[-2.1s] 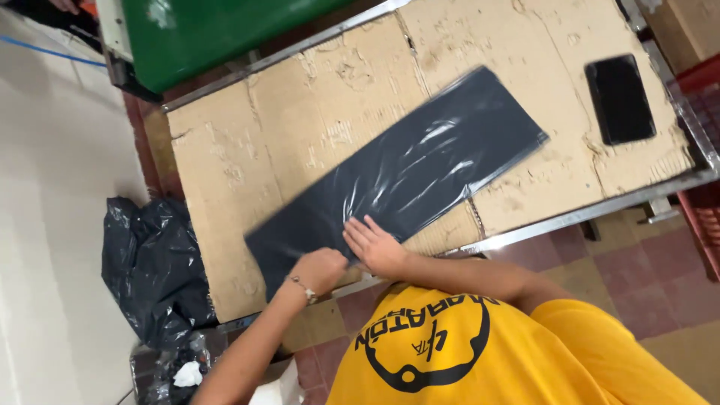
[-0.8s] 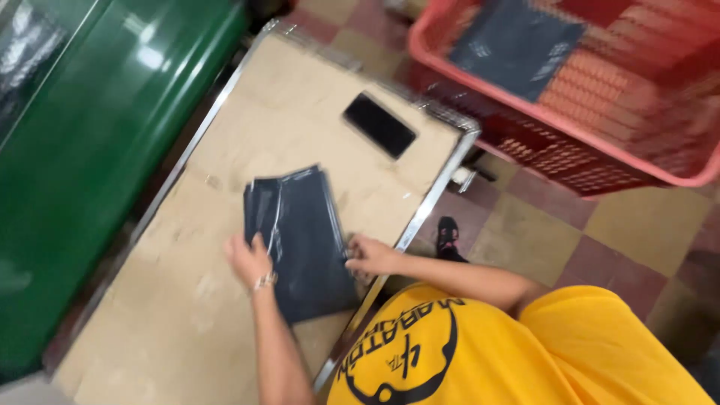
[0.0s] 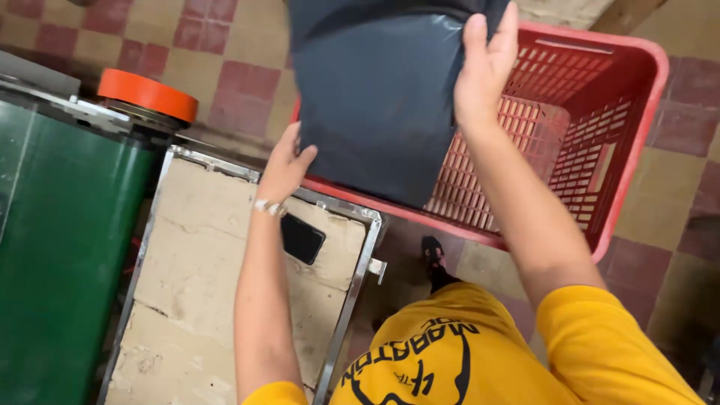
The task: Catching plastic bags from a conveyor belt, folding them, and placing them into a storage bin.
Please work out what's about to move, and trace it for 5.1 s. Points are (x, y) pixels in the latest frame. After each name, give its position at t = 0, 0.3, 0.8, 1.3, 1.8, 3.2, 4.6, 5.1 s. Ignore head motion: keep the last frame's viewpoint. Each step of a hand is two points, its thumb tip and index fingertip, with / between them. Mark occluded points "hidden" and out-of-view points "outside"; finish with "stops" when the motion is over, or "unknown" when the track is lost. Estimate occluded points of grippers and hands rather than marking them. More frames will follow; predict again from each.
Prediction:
black plastic bag: (382, 96) (408, 92) (411, 114) (401, 122) (374, 147) hidden hidden hidden
left hand: (308, 148)/(302, 124) (343, 146)/(335, 134) (368, 170)/(366, 162) (408, 174)/(393, 171) (292, 333)/(299, 325) outside outside outside
right hand: (470, 25)/outside (463, 60)/(462, 50) (466, 89)/(470, 84) (396, 146)/(389, 108) (295, 174)/(288, 141) (216, 352)/(206, 319) stops

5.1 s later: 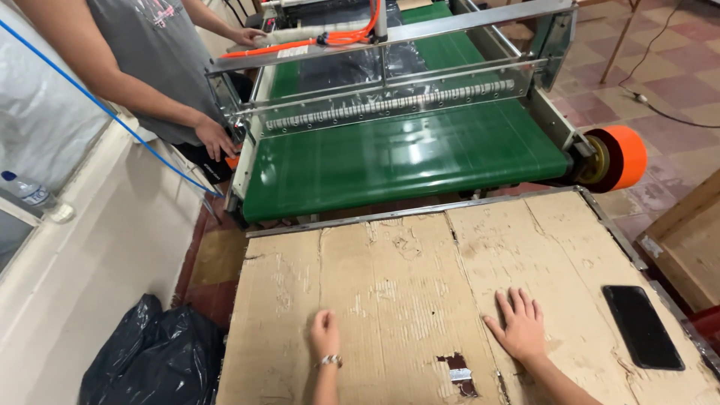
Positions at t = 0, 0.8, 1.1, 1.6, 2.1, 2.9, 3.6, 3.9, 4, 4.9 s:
black plastic bag: (358, 58) (358, 58) (358, 58) (377, 210) (396, 304) (388, 258) (400, 307) (399, 304) (397, 297) (396, 303)
left hand: (335, 311)/(335, 311) (368, 213)/(375, 221) (344, 216)/(358, 220) (334, 310)/(338, 300) (270, 304)/(275, 327) (272, 370)/(268, 386) outside/(391, 393) outside/(353, 373) (332, 390)/(307, 360) (384, 285)/(377, 259)
right hand: (482, 316)/(497, 288) (485, 320)/(497, 293) (485, 316)/(497, 293) (507, 286)/(528, 263) (602, 401)/outside (533, 329)/(538, 322) outside/(445, 385) outside/(455, 360) (488, 371)/(497, 333) (420, 242)/(431, 220)

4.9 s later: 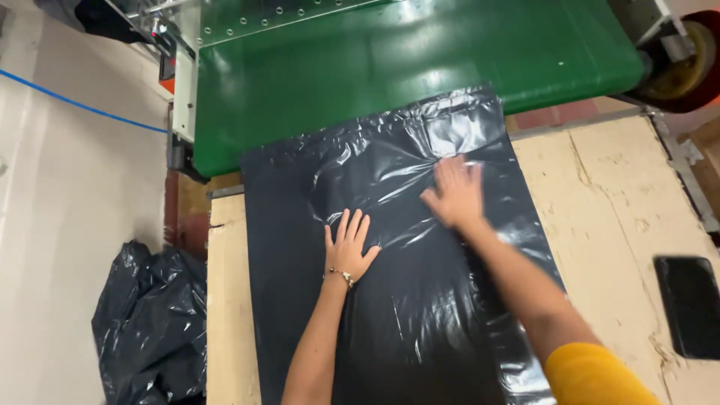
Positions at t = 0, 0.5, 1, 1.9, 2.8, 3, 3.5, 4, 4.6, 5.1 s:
black plastic bag: (394, 270) (402, 260) (401, 286) (403, 295) (381, 291) (378, 317) (380, 319) (389, 304) (406, 304) (418, 307)
left hand: (380, 249)/(369, 217) (345, 208)/(344, 199) (220, 235)/(227, 232) (288, 245)/(262, 229) (210, 286)/(214, 291) (239, 381)/(246, 384) (384, 376)/(376, 356) (319, 338)/(285, 323) (332, 308)/(304, 279) (341, 388)/(335, 383)
right hand: (423, 193)/(438, 163) (473, 128)/(479, 120) (516, 217)/(509, 212) (525, 234)/(491, 223) (565, 209)/(574, 211) (585, 307)/(581, 304) (455, 383)/(446, 348) (495, 327)/(516, 287) (460, 277)/(479, 236) (383, 403)/(375, 363)

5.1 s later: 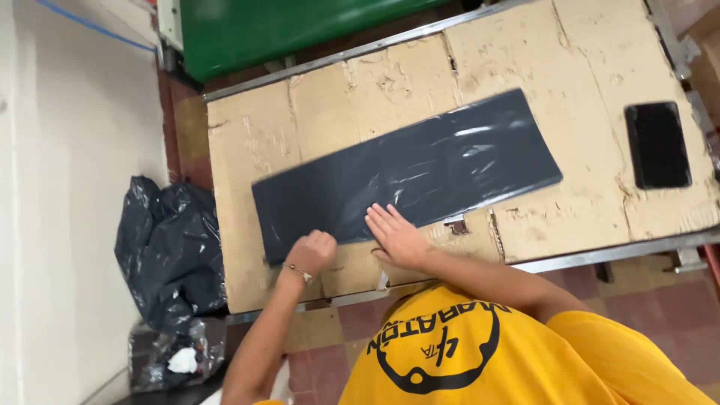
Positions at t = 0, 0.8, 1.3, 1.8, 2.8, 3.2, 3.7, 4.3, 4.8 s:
black plastic bag: (405, 174) (445, 170) (443, 169) (505, 166) outside outside outside outside outside
left hand: (341, 252)/(335, 248) (380, 188)/(375, 192) (405, 157)/(388, 157) (534, 150)/(519, 140) outside outside outside outside (486, 218)/(485, 226)
right hand: (376, 253)/(367, 218) (457, 238)/(454, 234) (477, 234)/(477, 238) (570, 224)/(558, 215) outside outside outside outside (526, 160)/(531, 145)

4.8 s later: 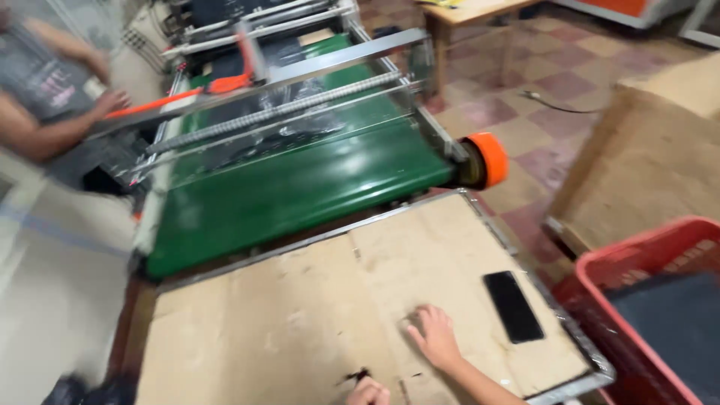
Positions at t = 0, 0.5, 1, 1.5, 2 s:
left hand: (385, 387)/(386, 396) outside outside (203, 390)/outside (273, 368)/(269, 378)
right hand: (406, 327)/(412, 314) (391, 338)/(401, 316) (390, 336)/(402, 316) stops

